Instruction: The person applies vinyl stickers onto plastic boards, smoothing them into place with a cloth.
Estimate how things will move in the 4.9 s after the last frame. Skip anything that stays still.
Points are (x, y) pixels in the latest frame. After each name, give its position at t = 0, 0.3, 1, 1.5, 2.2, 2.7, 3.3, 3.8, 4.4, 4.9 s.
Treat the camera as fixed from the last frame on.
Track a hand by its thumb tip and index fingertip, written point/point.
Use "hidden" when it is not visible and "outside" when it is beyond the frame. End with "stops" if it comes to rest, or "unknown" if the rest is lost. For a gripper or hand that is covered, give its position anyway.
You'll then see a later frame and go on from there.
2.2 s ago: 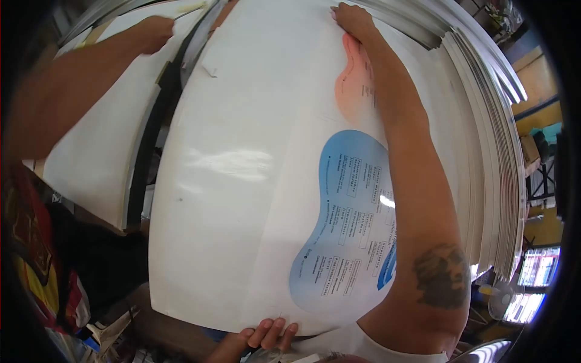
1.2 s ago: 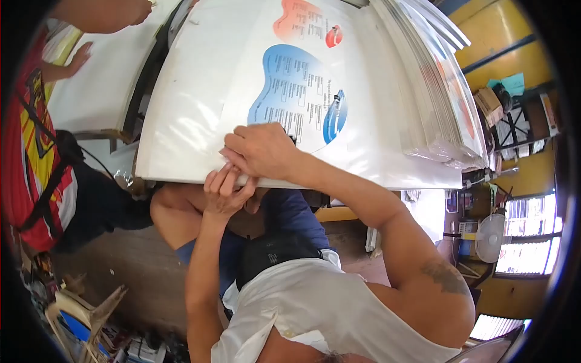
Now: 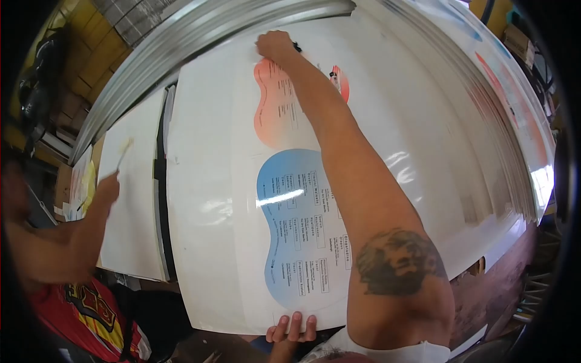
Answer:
pink cloth: hidden hidden (358, 323) (402, 353) (428, 327) (449, 279) hidden hidden hidden (551, 142)
board with blue and orange print: (298, 172) (308, 168) (316, 249) (282, 319) (191, 346) outside hidden hidden (525, 72) (513, 65)
left hand: (313, 325)/(315, 319) (314, 320)/(315, 321) (308, 319)/(313, 319) outside outside outside unknown
right hand: (266, 44)/(267, 45) (317, 35)/(321, 35) (356, 322)/(368, 316) (399, 344)/(401, 346) (411, 332)/(440, 297) (435, 295)/(439, 254) unknown

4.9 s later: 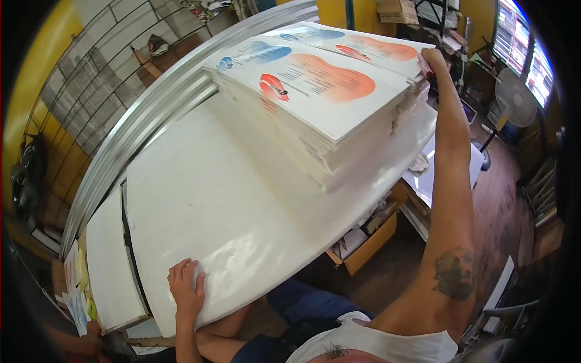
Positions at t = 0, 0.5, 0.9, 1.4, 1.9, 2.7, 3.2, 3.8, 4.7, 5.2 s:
pink cloth: (425, 67) (428, 70) (430, 76) (305, 237) (230, 200) (222, 191) (226, 190) (242, 191) (236, 191) (223, 227)
sticker sheet with blue and orange print: (111, 263) (111, 263) (111, 263) (111, 263) (111, 263) (111, 263) (111, 263) (181, 215) (218, 199) (221, 200)
right hand: (421, 52)/(423, 56) (424, 60)/(429, 64) (424, 60)/(435, 59) (291, 226)/(296, 222) (229, 209)/(219, 190) (217, 198)/(217, 184) (222, 193)/(222, 181) (237, 195)/(231, 177) (228, 197)/(231, 182) (218, 233)/(217, 218)

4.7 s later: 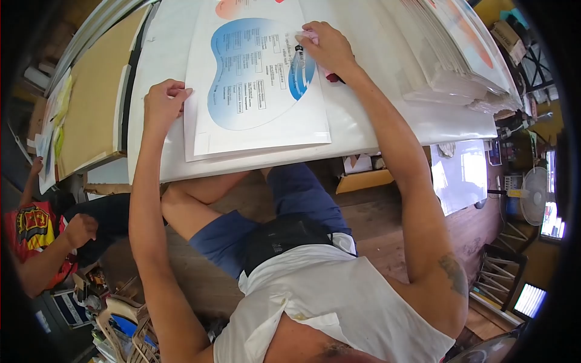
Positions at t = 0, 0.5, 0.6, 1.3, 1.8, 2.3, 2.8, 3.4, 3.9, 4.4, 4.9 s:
pink cloth: (310, 38) (281, 63) (283, 63) (280, 73) (288, 90) (297, 109) (307, 130) hidden hidden hidden (229, 141)
sticker sheet with blue and orange print: (254, 50) (261, 50) (260, 49) (275, 61) (277, 72) (273, 61) (267, 48) (272, 52) (281, 71) (284, 56) (270, 46)
left hand: (188, 91)/(184, 86) (300, 150)/(295, 117) (307, 163)/(304, 123) (308, 177)/(309, 138) (302, 163)/(307, 137) unknown
right hand: (299, 38)/(307, 29) (271, 66)/(279, 50) (270, 70)/(278, 58) (282, 71)/(288, 68) outside unknown

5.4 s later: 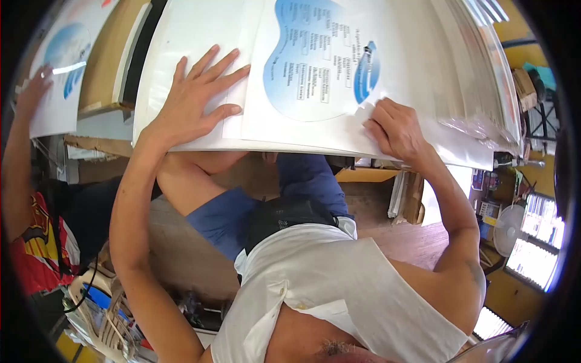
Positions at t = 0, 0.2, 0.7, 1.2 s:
sticker sheet with blue and orange print: (318, 32) (305, 36) (303, 38) (305, 23)
left hand: (229, 110)/(246, 71) (230, 109)/(246, 71) (231, 111)/(241, 65) (228, 111)/(235, 63)
right hand: (365, 120)/(378, 122) (322, 132)/(335, 131) (303, 145)/(312, 142) (220, 131)/(226, 124)

